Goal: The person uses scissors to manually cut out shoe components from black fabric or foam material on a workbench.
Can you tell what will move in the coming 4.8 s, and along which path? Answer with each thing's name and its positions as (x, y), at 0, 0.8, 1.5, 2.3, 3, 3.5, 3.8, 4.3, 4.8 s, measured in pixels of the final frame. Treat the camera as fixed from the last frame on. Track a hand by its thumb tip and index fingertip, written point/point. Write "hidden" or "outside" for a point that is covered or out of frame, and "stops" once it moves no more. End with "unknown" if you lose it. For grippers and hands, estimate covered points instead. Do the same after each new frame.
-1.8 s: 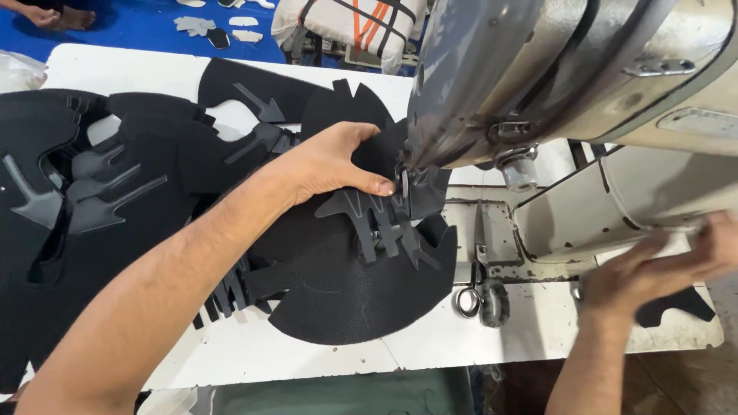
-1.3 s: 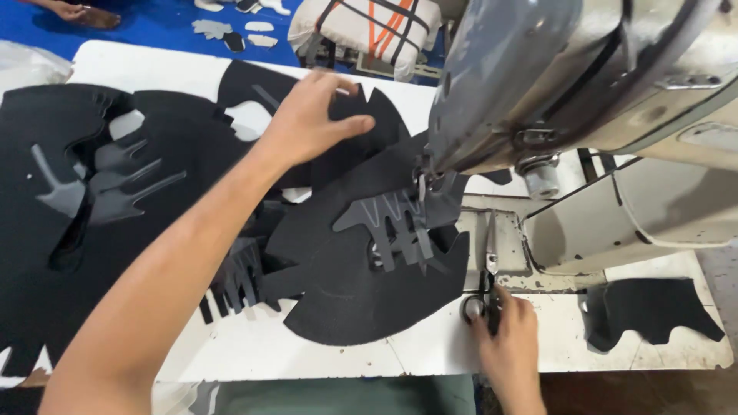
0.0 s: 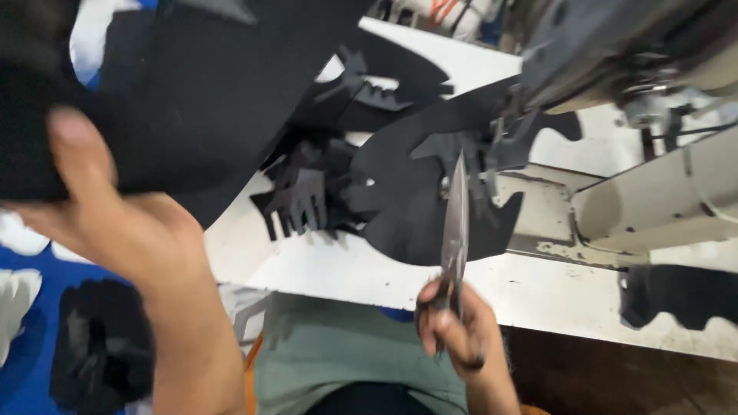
metal scissors with black handles: (453, 267) (395, 321) (378, 330) (378, 324) (364, 335) (377, 357) (356, 329) (348, 337) (339, 354)
black shoe upper with grey arrow overlays: (173, 86) (303, 214) (309, 217) (310, 218) (313, 229) (309, 240) (316, 243) (322, 244) (323, 249)
left hand: (98, 126)/(35, 124) (328, 326)/(319, 304) (319, 254)/(307, 255) (327, 260)/(321, 257) (333, 286)/(316, 273) (297, 299)/(300, 291) (294, 310)/(297, 288) (306, 297)/(301, 282) (293, 294)/(288, 290)
right hand: (437, 311)/(426, 294) (407, 358)/(400, 349) (428, 355)/(395, 372) (432, 353)/(391, 363) (404, 369)/(380, 375) (425, 411)/(393, 400) (387, 364)/(372, 363) (388, 376)/(368, 375) (401, 377)/(369, 400)

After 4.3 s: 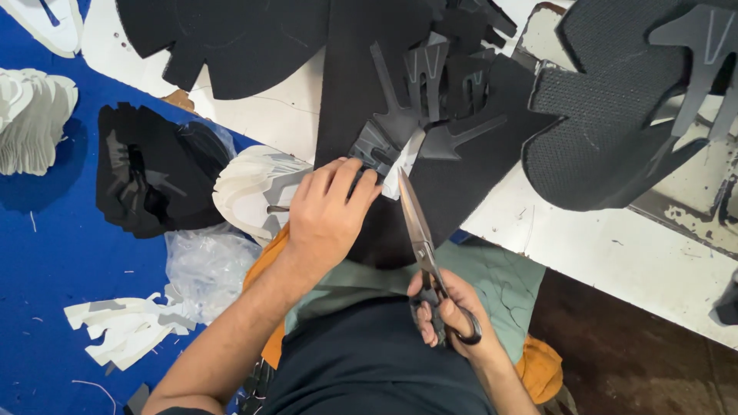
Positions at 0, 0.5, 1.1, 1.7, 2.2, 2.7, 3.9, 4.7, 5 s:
metal scissors with black handles: (424, 256) (413, 274) (414, 263) (411, 260) (410, 264) (412, 260) (410, 262) (441, 279) (458, 291)
black shoe upper with grey arrow overlays: (415, 129) (416, 137) (419, 138) (421, 138) (422, 137) (429, 140) (435, 145) (429, 142) (393, 144)
left hand: (370, 192)/(370, 172) (356, 184)/(354, 178) (359, 187)/(358, 182) (361, 188)/(363, 183) (361, 187)/(360, 182) (362, 193)/(363, 186) (365, 183)/(363, 179) (368, 197)/(373, 166) (307, 156)/(303, 147)
right hand: (449, 304)/(414, 290) (467, 311)/(411, 315) (468, 298)/(415, 304) (470, 285)/(417, 303) (473, 293)/(414, 306) (473, 290)/(420, 304) (469, 291)/(415, 305) (477, 318)/(440, 319) (470, 338)/(442, 322)

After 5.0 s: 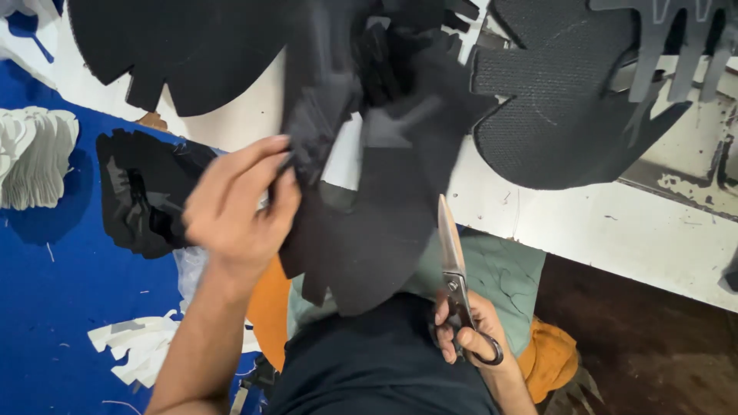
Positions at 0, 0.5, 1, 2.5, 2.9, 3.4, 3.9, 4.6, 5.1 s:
metal scissors with black handles: (455, 286) (478, 269) (438, 259) (415, 263) (416, 263) (419, 266) (415, 259) (426, 257) (426, 270)
black shoe upper with grey arrow overlays: (369, 144) (355, 122) (381, 121) (380, 115) (374, 117) (377, 120) (382, 114) stops
left hand: (283, 160)/(277, 152) (362, 197)/(356, 195) (385, 188)/(381, 173) (376, 174)/(365, 177) (373, 172)/(367, 167) (375, 172)/(370, 167) (382, 183)/(360, 192) (383, 194)/(385, 161) (382, 166)/(371, 162)
right hand: (468, 335)/(441, 317) (476, 314)/(456, 299) (456, 294)/(432, 295) (461, 301)/(414, 305) (478, 293)/(419, 306) (478, 294)/(424, 310) (464, 298)/(414, 302) (470, 297)/(422, 299) (483, 309)/(426, 314)

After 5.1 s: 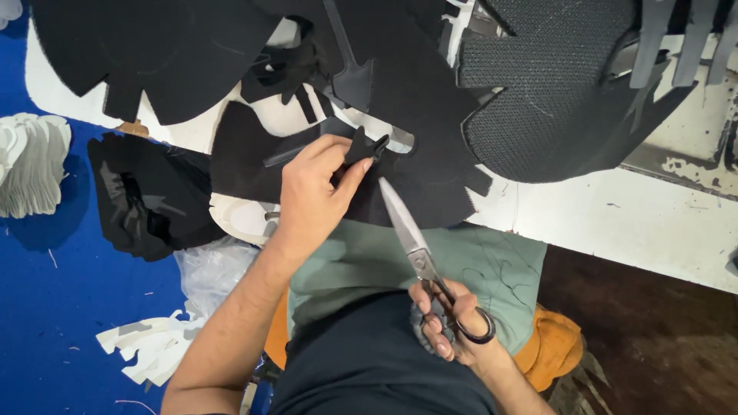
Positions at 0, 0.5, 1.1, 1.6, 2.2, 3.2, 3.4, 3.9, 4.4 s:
metal scissors with black handles: (422, 263) (416, 252) (421, 250) (416, 250) (419, 249) (405, 248) (407, 253) (422, 249) (420, 252)
left hand: (367, 161)/(356, 158) (368, 163)/(359, 162) (368, 165)/(357, 166) (371, 165)/(360, 168) (372, 164)/(359, 167) (372, 167)/(359, 167) (366, 165)/(345, 168) (374, 185)/(376, 162) (369, 160)/(358, 154)
right hand: (480, 299)/(426, 306) (480, 282)/(420, 297) (488, 270)/(434, 296) (479, 277)/(420, 294) (484, 274)/(430, 294) (452, 286)/(403, 291) (453, 289)/(409, 297) (467, 290)/(422, 292) (483, 282)/(424, 298)

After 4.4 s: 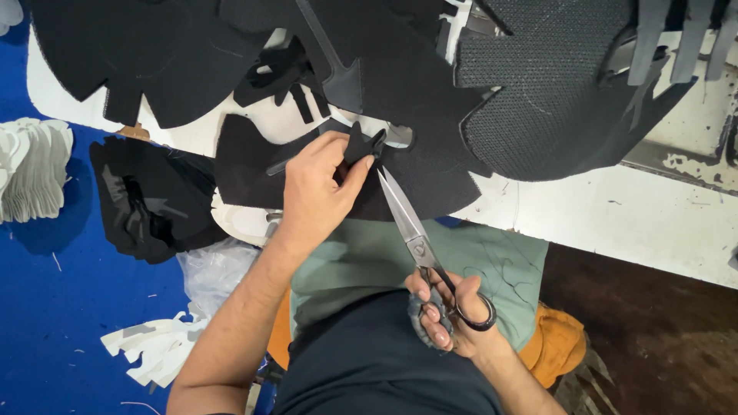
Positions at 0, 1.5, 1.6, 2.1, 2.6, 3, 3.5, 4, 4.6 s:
metal scissors with black handles: (420, 250) (421, 262) (432, 267) (430, 241) (426, 259) (426, 252) (417, 253) (424, 261) (428, 252)
black shoe upper with grey arrow overlays: (352, 106) (362, 116) (360, 114) (361, 111) (365, 112) (364, 113) stops
left hand: (367, 159)/(356, 152) (375, 172)/(362, 167) (376, 173)/(361, 167) (384, 182)/(379, 167) (376, 169)/(367, 160) (376, 170)/(364, 166) (377, 174)/(368, 168) (376, 179)/(368, 172) (373, 169)/(362, 164)
right hand: (483, 279)/(425, 297) (469, 300)/(428, 309) (477, 305)/(435, 312) (453, 279)/(421, 278) (481, 297)/(427, 303) (485, 282)/(432, 298) (469, 289)/(419, 298) (468, 301)/(424, 306) (463, 293)/(426, 294)

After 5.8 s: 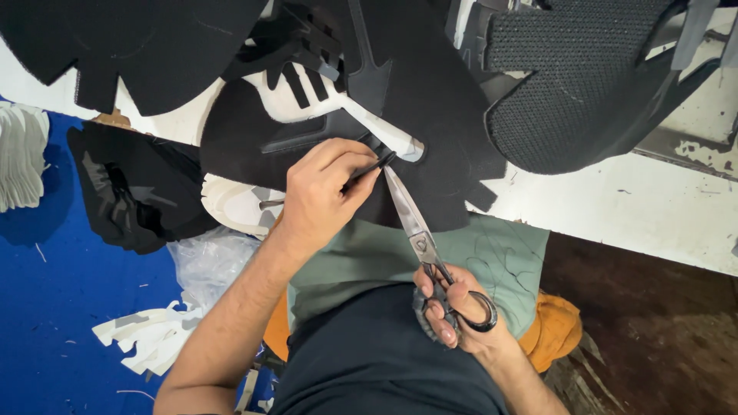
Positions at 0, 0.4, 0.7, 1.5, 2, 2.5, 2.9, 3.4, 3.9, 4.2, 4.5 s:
metal scissors with black handles: (423, 247) (424, 257) (438, 269) (433, 263) (425, 256) (426, 254) (420, 247) (421, 252) (422, 258) (432, 248) (438, 245)
left hand: (374, 170)/(367, 164) (376, 183)/(371, 173) (372, 185)/(367, 175) (375, 170)/(362, 164) (375, 174)/(364, 168) (375, 178)/(365, 171) (372, 180)/(368, 173) (371, 187)/(369, 176) (359, 198)/(367, 184) (347, 204)/(358, 180) (368, 189)/(363, 158)
right hand: (470, 286)/(430, 292) (474, 298)/(431, 303) (488, 312)/(444, 315) (492, 298)/(437, 307) (484, 286)/(429, 300) (483, 285)/(432, 298) (475, 277)/(424, 289) (486, 285)/(423, 292) (483, 294)/(428, 303) (470, 287)/(427, 287) (474, 285)/(431, 282)

